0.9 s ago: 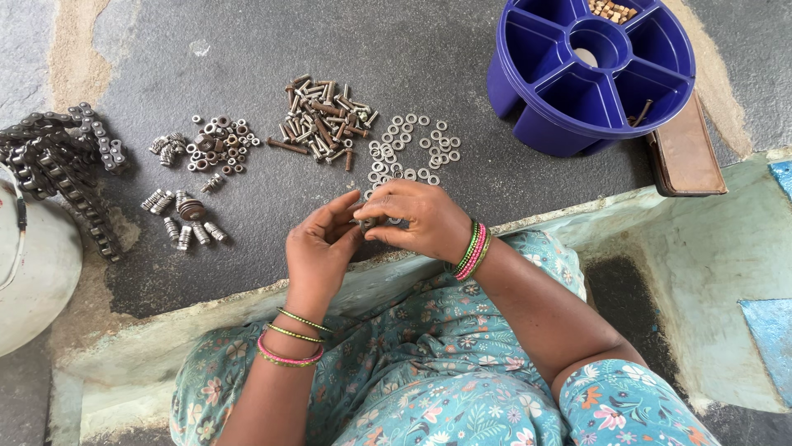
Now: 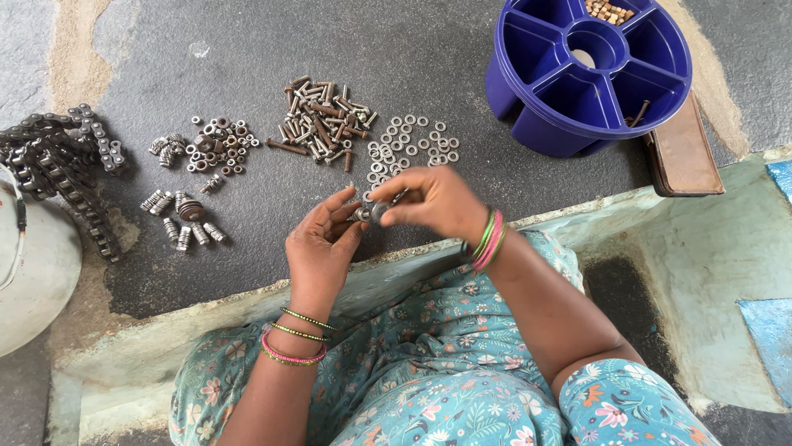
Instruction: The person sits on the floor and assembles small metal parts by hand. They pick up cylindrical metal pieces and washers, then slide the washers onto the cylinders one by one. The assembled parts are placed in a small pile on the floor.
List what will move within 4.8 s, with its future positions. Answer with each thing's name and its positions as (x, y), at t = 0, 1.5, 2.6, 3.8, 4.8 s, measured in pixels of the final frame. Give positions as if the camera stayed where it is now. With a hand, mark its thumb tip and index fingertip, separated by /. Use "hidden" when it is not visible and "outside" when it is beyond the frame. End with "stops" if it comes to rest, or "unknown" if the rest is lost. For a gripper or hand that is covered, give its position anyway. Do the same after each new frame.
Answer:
bolt stacked with nuts and washers: (369, 212) (357, 211) (351, 212) (220, 185) (242, 196)
small steel washer: hidden (397, 185) (350, 202) hidden hidden
left hand: (363, 224)/(353, 191) (364, 224)/(356, 196) (354, 222)/(340, 193) (234, 194)/(203, 169) (258, 203)/(235, 176)
right hand: (385, 219)/(376, 198) (394, 184)/(401, 173) (353, 206)/(353, 195) (324, 186)/(313, 174) (253, 203)/(245, 197)

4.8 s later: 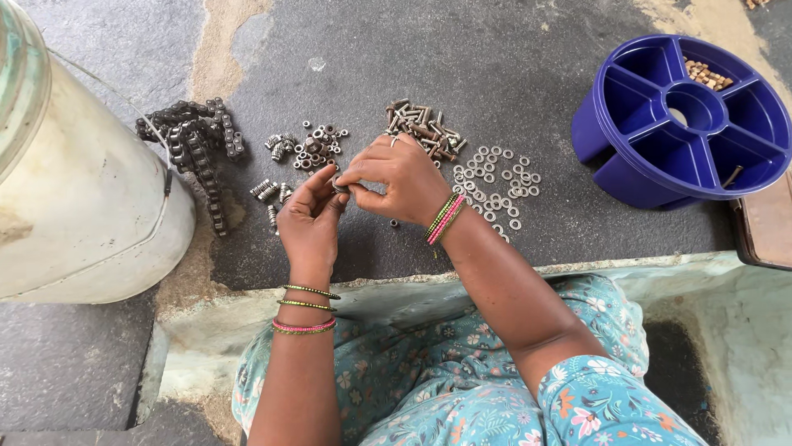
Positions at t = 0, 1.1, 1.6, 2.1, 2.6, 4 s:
bolt stacked with nuts and washers: (339, 185) (334, 175) (339, 183) (348, 183) (356, 186) (337, 185)
small metal nut: hidden hidden (339, 178) (352, 178) (363, 180) (346, 182)
left hand: (346, 195)/(333, 168) (332, 183)/(317, 164) (345, 188)/(329, 166) (347, 191)/(326, 168) (347, 191)/(334, 175) (320, 182)/(333, 181)
right hand: (352, 191)/(347, 184) (377, 180)/(378, 170) (351, 189)/(339, 176) (364, 179)/(350, 172) (362, 173)/(379, 184) (345, 186)/(353, 166)

